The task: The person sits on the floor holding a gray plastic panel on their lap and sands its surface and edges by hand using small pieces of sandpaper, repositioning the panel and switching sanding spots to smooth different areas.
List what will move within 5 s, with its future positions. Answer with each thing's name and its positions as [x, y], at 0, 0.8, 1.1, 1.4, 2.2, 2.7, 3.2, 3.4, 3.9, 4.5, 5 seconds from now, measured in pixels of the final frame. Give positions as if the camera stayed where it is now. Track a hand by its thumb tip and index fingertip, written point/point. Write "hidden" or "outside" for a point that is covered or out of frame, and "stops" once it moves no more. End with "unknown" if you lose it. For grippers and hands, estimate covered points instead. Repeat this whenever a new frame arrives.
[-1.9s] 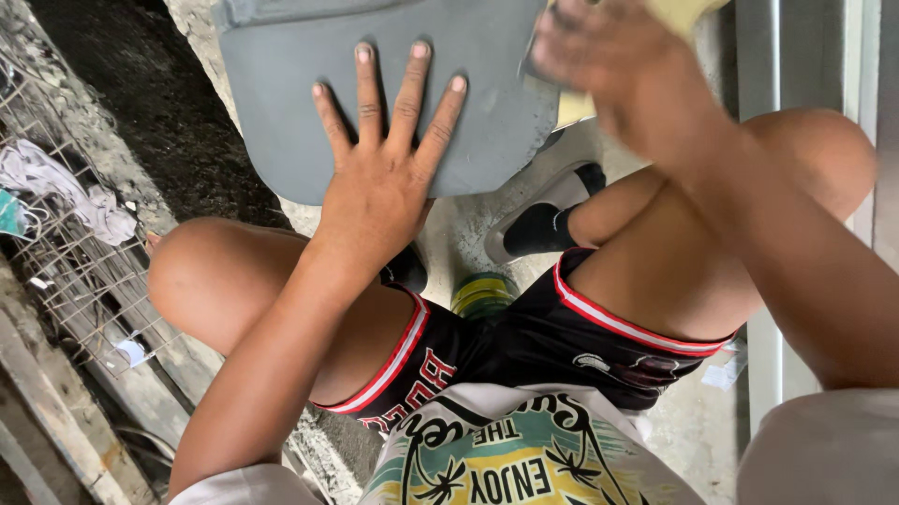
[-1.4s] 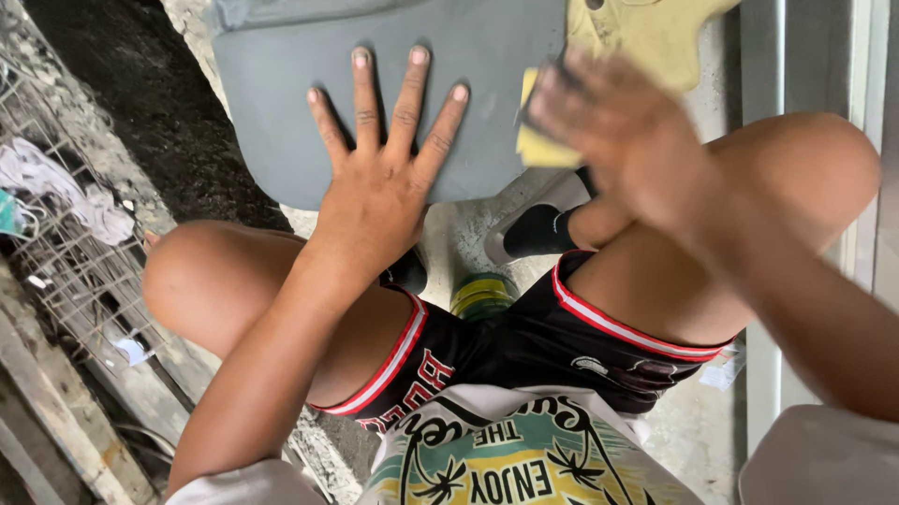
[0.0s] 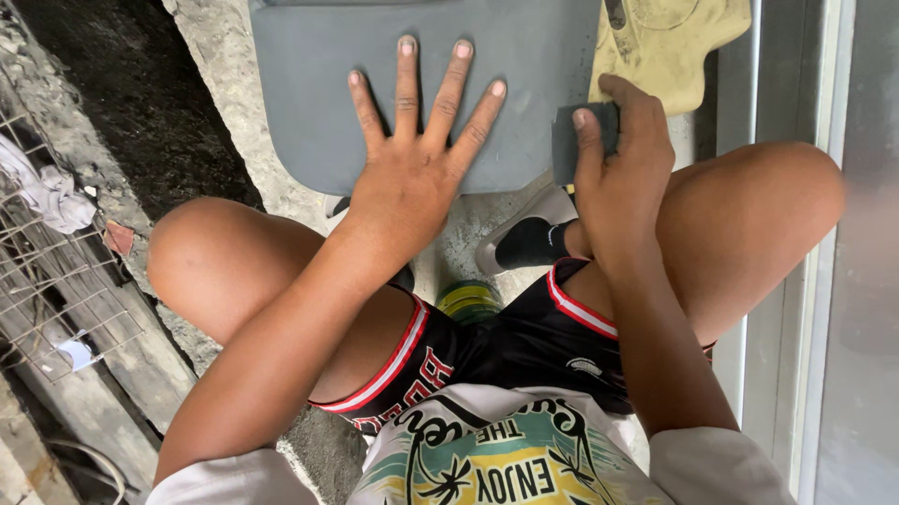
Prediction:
folded dark sandpaper with yellow backing: [580, 142] [669, 64] [633, 40] [641, 92] [564, 96] [561, 130] [574, 140] [575, 75] [559, 103] [581, 83] [577, 130]
right hand: [582, 118]/[604, 87] [690, 52]/[710, 30] [670, 14]/outside [653, 103]/[664, 81] [570, 146]/[568, 78] [555, 171]/[561, 103] [563, 183]/[573, 117] [574, 120]/[584, 60] [567, 154]/[568, 94] [587, 121]/[585, 75] [581, 174]/[579, 121]

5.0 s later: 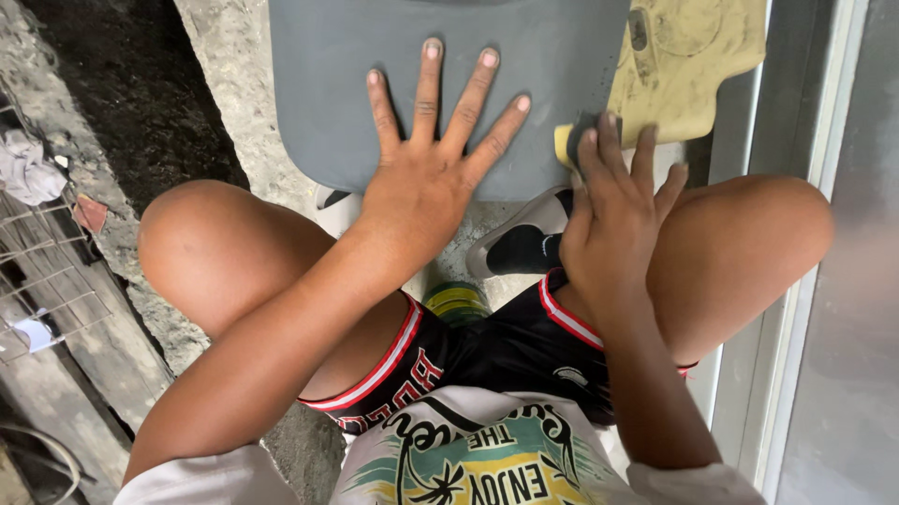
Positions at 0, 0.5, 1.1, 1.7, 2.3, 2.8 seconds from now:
folded dark sandpaper with yellow backing: [583, 146] [590, 144] [587, 152] [583, 153] [573, 161] [586, 117]
right hand: [583, 189]/[585, 137] [589, 186]/[593, 130] [593, 191]/[589, 139] [586, 201]/[583, 148] [577, 205]/[570, 153] [590, 162]/[588, 101]

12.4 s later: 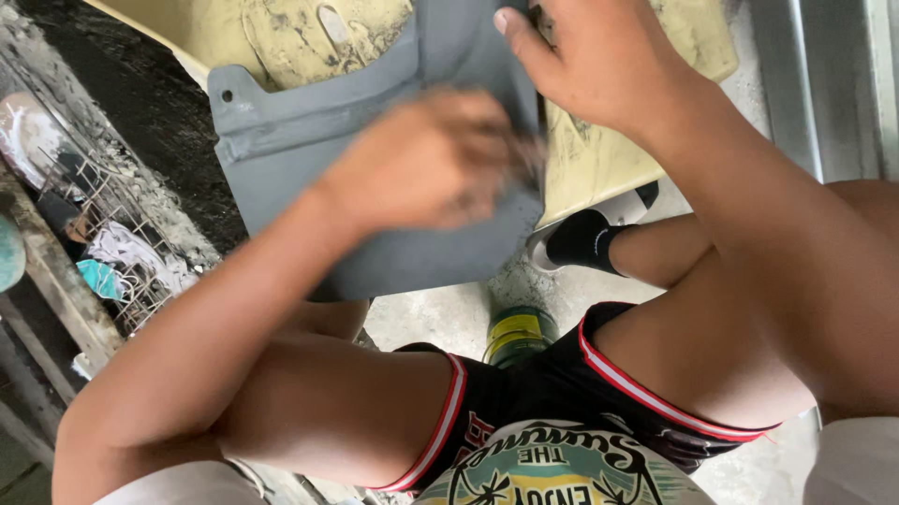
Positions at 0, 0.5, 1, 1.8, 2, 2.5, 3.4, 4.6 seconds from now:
folded dark sandpaper with yellow backing: [523, 160] [503, 110] [498, 80] [493, 96] [535, 184] [526, 152] [503, 209] [544, 189]
left hand: [498, 205]/[516, 176] [464, 150]/[486, 121] [458, 153]/[469, 134] [470, 130]/[484, 111] [506, 217]/[523, 197] [508, 200]/[529, 194] [475, 234]/[499, 233] [511, 216]/[528, 210]

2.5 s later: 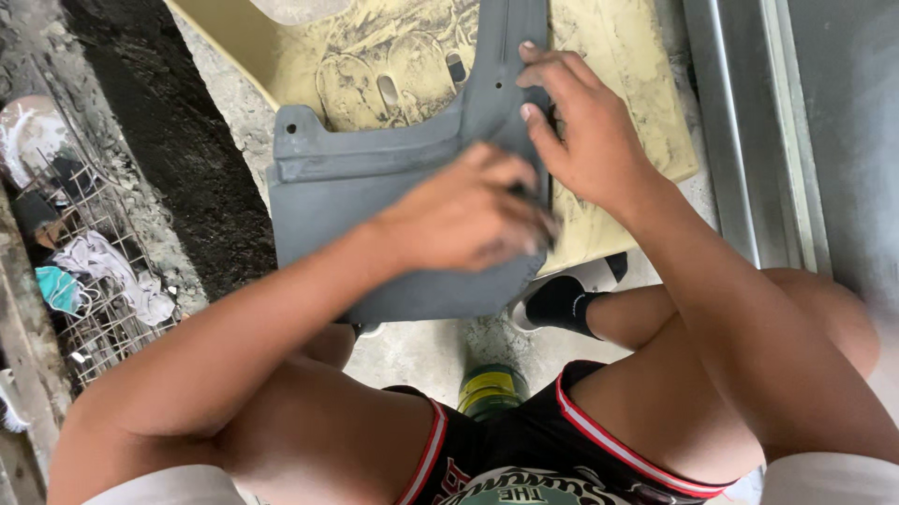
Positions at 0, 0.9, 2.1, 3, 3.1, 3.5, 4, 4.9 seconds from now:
folded dark sandpaper with yellow backing: [531, 217] [506, 262] [542, 250] [595, 220] [605, 250] [586, 252] [555, 255] [554, 272]
gray plastic panel: [419, 199] [419, 200] [418, 197] [414, 191] [417, 186] [421, 178] [423, 177] [421, 188]
left hand: [511, 255]/[530, 252] [479, 281]/[501, 282] [512, 269]/[527, 266] [541, 225]/[527, 197] [505, 221]/[515, 184] [468, 216]/[486, 166] [468, 217]/[490, 164] [468, 223]/[489, 170]
right hand: [531, 113]/[527, 85] [528, 110]/[524, 84] [527, 110]/[523, 82] [595, 227]/[612, 204] [601, 251]/[620, 224] [590, 265]/[578, 231] [543, 284]/[555, 254] [549, 292]/[535, 279]

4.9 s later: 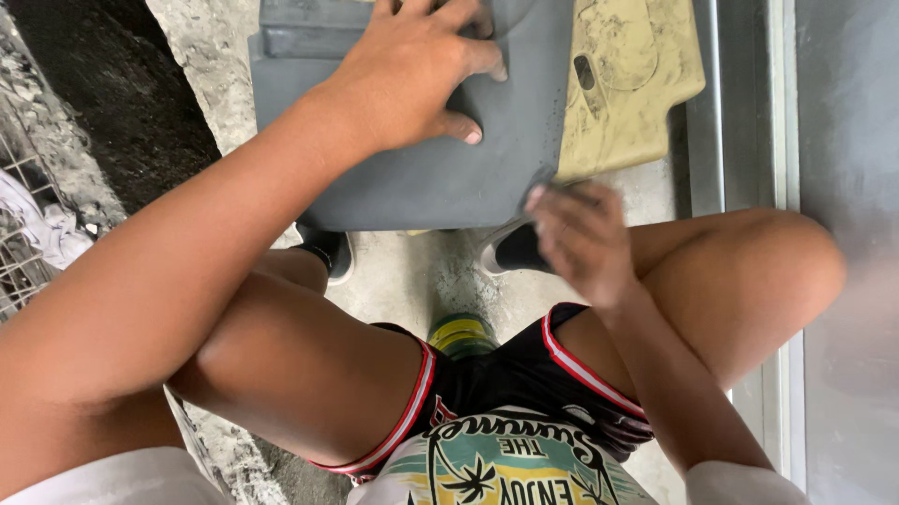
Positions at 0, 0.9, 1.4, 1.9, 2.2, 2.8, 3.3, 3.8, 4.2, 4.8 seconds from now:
folded dark sandpaper with yellow backing: [548, 196] [567, 171] [588, 185] [565, 189] [555, 188] [539, 211] [542, 182] [565, 164] [511, 234] [500, 236]
left hand: [464, 140]/[493, 79] [459, 141]/[491, 84] [458, 141]/[492, 80] [459, 137]/[489, 78] [459, 138]/[489, 79] [457, 138]/[490, 76] [456, 139]/[491, 79] [458, 143]/[493, 81] [444, 142]/[489, 88] [429, 152]/[492, 81]
right hand: [540, 219]/[529, 202] [559, 203]/[551, 190] [580, 195]/[581, 175] [558, 190]/[577, 156] [536, 216]/[546, 173] [560, 225]/[525, 196] [556, 217]/[518, 182] [569, 218]/[531, 175] [540, 238]/[498, 217] [522, 231]/[483, 212]

